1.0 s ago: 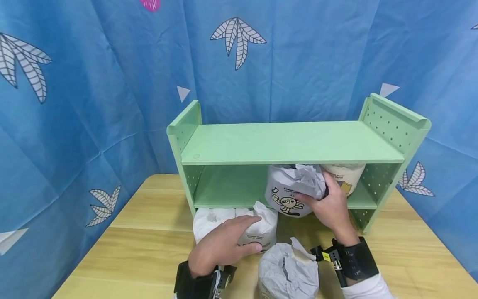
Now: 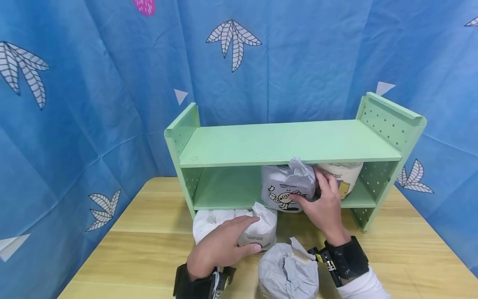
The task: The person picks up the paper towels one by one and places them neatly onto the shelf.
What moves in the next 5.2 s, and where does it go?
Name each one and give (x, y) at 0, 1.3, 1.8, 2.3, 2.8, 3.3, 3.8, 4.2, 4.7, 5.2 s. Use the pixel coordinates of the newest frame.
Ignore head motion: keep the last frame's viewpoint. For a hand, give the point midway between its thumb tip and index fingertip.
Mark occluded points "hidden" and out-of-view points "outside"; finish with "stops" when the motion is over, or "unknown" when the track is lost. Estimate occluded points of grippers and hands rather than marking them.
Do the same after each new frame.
right hand: (297, 182) (299, 186) (299, 183) (292, 179) (292, 188) (289, 199) (286, 209) (279, 221) (280, 233) (281, 237)

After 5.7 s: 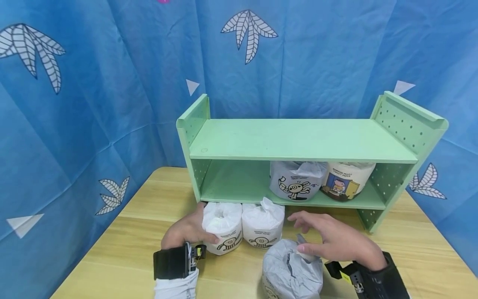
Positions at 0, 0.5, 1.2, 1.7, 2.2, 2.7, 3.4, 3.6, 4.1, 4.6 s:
right hand: (288, 235) (288, 235) (288, 235) (289, 235) (289, 234) (290, 233) (292, 231) (293, 230) (294, 229) (296, 228)

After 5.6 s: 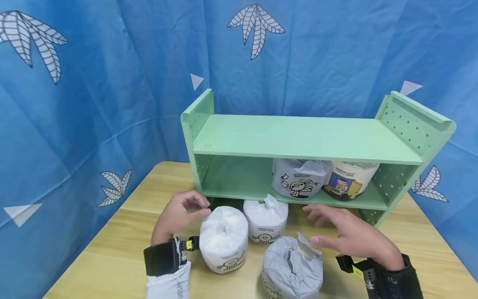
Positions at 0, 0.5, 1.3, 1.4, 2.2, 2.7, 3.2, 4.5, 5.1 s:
white wrapped paper roll: (224, 240) (227, 240) (230, 234) (230, 232) (237, 230) (234, 228) (235, 223) (237, 207) (237, 202)
left hand: (202, 210) (218, 228) (216, 230) (216, 230) (222, 233) (219, 231) (221, 226) (223, 207) (223, 198)
right hand: (303, 224) (304, 223) (307, 223) (307, 223) (307, 223) (307, 224) (308, 223) (317, 217) (317, 218)

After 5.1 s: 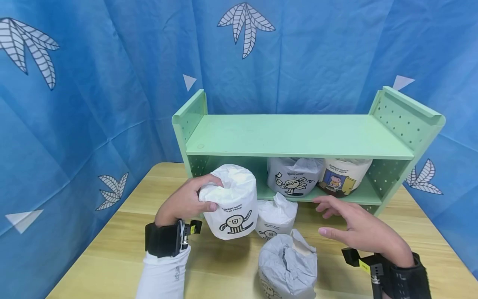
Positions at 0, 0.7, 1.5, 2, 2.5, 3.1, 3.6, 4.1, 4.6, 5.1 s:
white wrapped paper roll: (230, 202) (235, 189) (242, 180) (244, 178) stops
left hand: (216, 199) (223, 188) (230, 172) (231, 166) (227, 158) (229, 166) (235, 182) (237, 190) (254, 208) (276, 231)
right hand: (311, 216) (312, 216) (313, 216) (313, 215) (313, 215) (314, 214) (310, 216) (305, 219) (297, 224) (288, 221)

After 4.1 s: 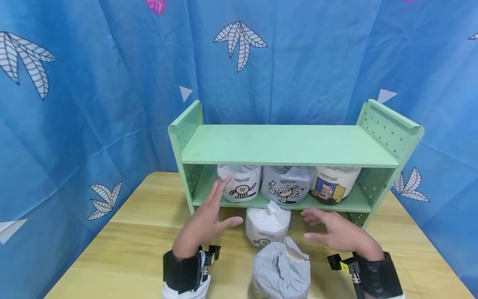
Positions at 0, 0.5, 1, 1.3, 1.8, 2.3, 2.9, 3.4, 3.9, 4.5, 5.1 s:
left hand: (231, 197) (248, 214) (270, 237) (275, 243) (280, 249) (280, 249) (275, 242) (268, 237) (257, 228) (248, 220) (239, 215)
right hand: (298, 225) (291, 230) (282, 228) (273, 225) (270, 225) (269, 227) (267, 230) (267, 230) (265, 232) (271, 231) (278, 228)

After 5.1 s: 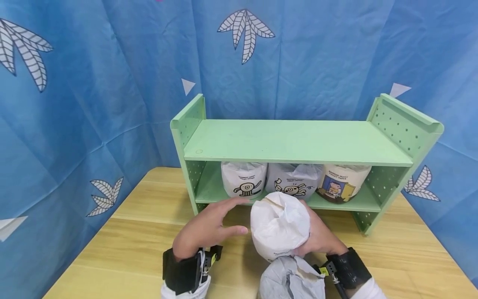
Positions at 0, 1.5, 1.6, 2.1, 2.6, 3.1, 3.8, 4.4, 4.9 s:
white wrapped paper roll: (280, 227) (302, 214) (304, 213) (309, 208) (315, 205) (319, 200) (328, 194) (333, 191) (335, 183)
left hand: (244, 215) (259, 222) (259, 223) (263, 226) (263, 226) (265, 228) (270, 234) (275, 238) (273, 238)
right hand: (284, 228) (308, 213) (309, 213) (314, 209) (318, 208) (322, 203) (331, 196) (334, 194) (337, 184)

